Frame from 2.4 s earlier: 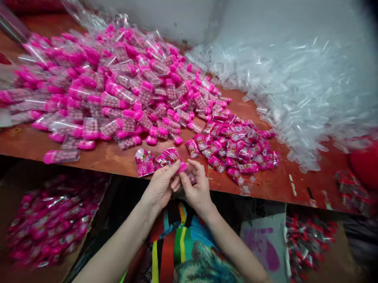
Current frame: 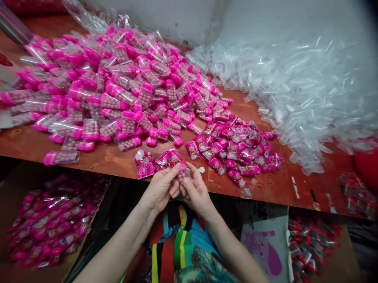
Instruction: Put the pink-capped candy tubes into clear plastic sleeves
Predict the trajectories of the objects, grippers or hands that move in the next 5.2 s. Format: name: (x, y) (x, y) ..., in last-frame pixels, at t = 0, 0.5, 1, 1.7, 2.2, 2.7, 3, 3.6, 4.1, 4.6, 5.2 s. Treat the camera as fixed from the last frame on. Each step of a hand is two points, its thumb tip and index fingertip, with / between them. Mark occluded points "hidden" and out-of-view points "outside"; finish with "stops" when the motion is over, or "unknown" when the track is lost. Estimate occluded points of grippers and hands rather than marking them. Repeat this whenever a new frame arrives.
pink-capped candy tube: (184, 175) (185, 173) (188, 173) (188, 170) (184, 171) (219, 130) (240, 106) stops
pink printed plastic sleeve: (178, 164) (181, 164) (187, 169) (186, 168) (182, 171) hidden hidden hidden hidden hidden hidden
pink printed plastic sleeve: hidden hidden hidden hidden hidden hidden (168, 167) (172, 162) (171, 160) (172, 157) (171, 151)
left hand: (182, 165)/(182, 178) (188, 171)/(183, 182) (191, 174)/(190, 184) (193, 174)/(191, 182) (184, 170)/(181, 162) (164, 169)/(166, 165) (162, 171)/(164, 167) (173, 164)/(166, 175) (162, 165)/(154, 175) (174, 157)/(170, 170) (171, 151)/(168, 163)
right hand: (184, 179)/(185, 164) (188, 179)/(186, 162) (191, 180)/(188, 167) (190, 178)/(186, 167) (185, 178)/(182, 171) (200, 152)/(194, 146) (169, 165)/(171, 164) (177, 162)/(179, 155) (180, 160)/(179, 152) (177, 159)/(176, 151) (176, 152)/(173, 145)

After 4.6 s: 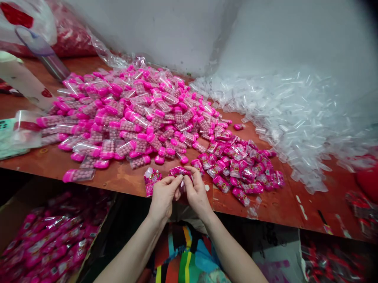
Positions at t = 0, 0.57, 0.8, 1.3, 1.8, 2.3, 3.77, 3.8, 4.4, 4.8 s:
pink-capped candy tube: hidden hidden hidden (199, 146) (195, 174) (191, 183) (193, 185) stops
pink printed plastic sleeve: (181, 175) (180, 169) (180, 162) (177, 164) (181, 166) (183, 169) (186, 175) (186, 175) (188, 178) (189, 177)
left hand: (184, 175)/(180, 187) (181, 169)/(178, 180) (181, 165)/(176, 174) (176, 160)/(168, 169) (180, 164)/(173, 173) (183, 170)/(184, 179) (191, 177)/(193, 190) (191, 177)/(193, 190) (192, 181)/(194, 193) (195, 179)/(192, 193)
right hand: (186, 176)/(184, 169) (185, 170)/(182, 163) (185, 165)/(179, 159) (199, 148)/(200, 143) (198, 173)/(194, 170) (195, 183)/(194, 173) (195, 190)/(194, 175) stops

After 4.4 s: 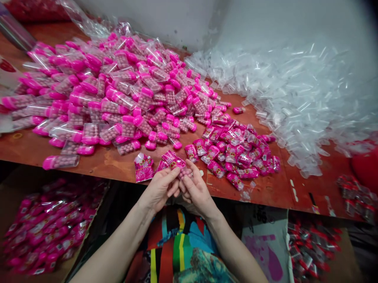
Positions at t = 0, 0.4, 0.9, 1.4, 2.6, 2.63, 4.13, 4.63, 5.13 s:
pink-capped candy tube: hidden hidden hidden (175, 143) (175, 143) (174, 143) (208, 166) (202, 171) (199, 174)
pink printed plastic sleeve: hidden hidden hidden hidden (170, 159) (170, 159) (189, 166) (185, 169) (184, 170)
left hand: (182, 168)/(184, 180) (185, 165)/(182, 180) (188, 167)/(185, 178) (188, 169)/(185, 183) (172, 174)/(174, 165) (172, 174)/(174, 165) (181, 174)/(182, 161) (192, 173)/(183, 183) (189, 172)/(181, 183)
right hand: (185, 176)/(186, 161) (186, 178)/(187, 162) (185, 179)/(186, 162) (186, 177)/(187, 161) (182, 145)/(180, 138) (178, 145)/(177, 138) (195, 166)/(199, 157) (191, 172)/(194, 162) (188, 176)/(191, 163)

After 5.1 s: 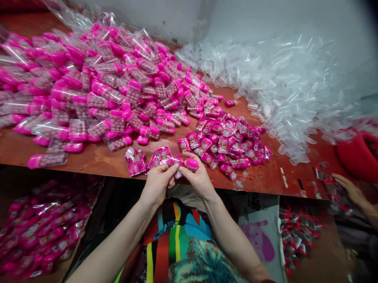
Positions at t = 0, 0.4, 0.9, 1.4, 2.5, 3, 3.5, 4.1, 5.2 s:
pink-capped candy tube: (191, 166) (193, 166) (195, 166) (190, 177) (185, 172) (185, 173) (183, 172) (183, 168) (183, 159)
left hand: (180, 164)/(173, 175) (184, 161)/(179, 171) (178, 159)/(175, 170) (172, 155)/(169, 165) (180, 161)/(178, 175) (183, 164)/(178, 178) (181, 163)/(178, 178) (186, 168)/(185, 181) (184, 168)/(180, 164)
right hand: (179, 167)/(183, 155) (183, 164)/(185, 158) (189, 161)/(189, 155) (193, 166)/(184, 161) (183, 170)/(184, 161) (184, 177)/(187, 164) (180, 180)/(184, 161) (185, 173)/(185, 159) (193, 165)/(192, 157)

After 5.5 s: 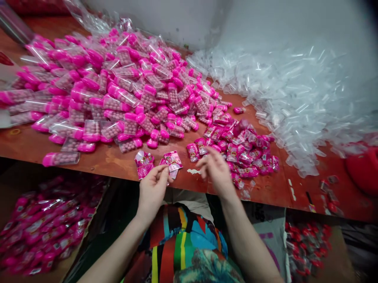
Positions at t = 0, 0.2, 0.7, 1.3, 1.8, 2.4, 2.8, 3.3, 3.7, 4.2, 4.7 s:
pink-capped candy tube: hidden hidden hidden hidden hidden hidden hidden (180, 124) (186, 147) (187, 165) (184, 171)
pink printed plastic sleeve: (172, 160) (173, 161) (174, 161) (177, 157) (181, 163) (188, 163) (178, 157) (168, 147) (161, 145) (171, 152) (174, 155)
left hand: (172, 170)/(171, 166) (174, 170)/(173, 163) (175, 172)/(173, 161) (175, 172)/(171, 160) (187, 165)/(181, 166) (192, 159)/(184, 171) (181, 155)/(178, 164) (167, 144)/(162, 154) (160, 142)/(152, 152) (168, 150)/(164, 160) (178, 155)/(177, 170)
right hand: (210, 156)/(205, 150) (176, 161)/(179, 162) (181, 158)/(181, 160) (183, 158)/(182, 161) (185, 166)/(184, 167) (194, 158)/(191, 169) (184, 156)/(184, 164) (178, 130)/(172, 122) (187, 144)/(183, 148) (189, 165)/(183, 165) (188, 168)/(184, 160)

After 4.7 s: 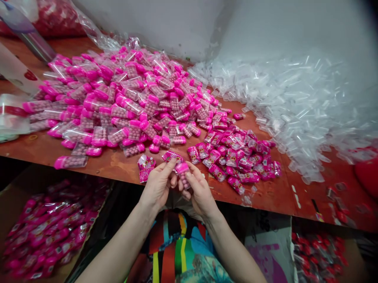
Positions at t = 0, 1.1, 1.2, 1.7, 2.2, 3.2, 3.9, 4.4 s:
pink printed plastic sleeve: (174, 159) (177, 165) (178, 166) (183, 169) (185, 165) hidden hidden hidden
pink-capped candy tube: hidden hidden hidden hidden (177, 140) (177, 140) (177, 141) (198, 162)
pink printed plastic sleeve: hidden hidden hidden hidden hidden (171, 164) (169, 162) (182, 163)
left hand: (177, 158)/(177, 173) (182, 169)/(182, 179) (185, 169)/(183, 180) (187, 174)/(189, 184) (189, 169)/(185, 180) (184, 174)/(186, 174) (178, 174)/(183, 167) (177, 177)/(182, 168)
right hand: (187, 172)/(184, 164) (187, 176)/(185, 166) (184, 179)/(183, 167) (190, 175)/(187, 167) (191, 176)/(190, 168) (256, 160)/(241, 160) (173, 140)/(177, 141) (192, 161)/(193, 159)

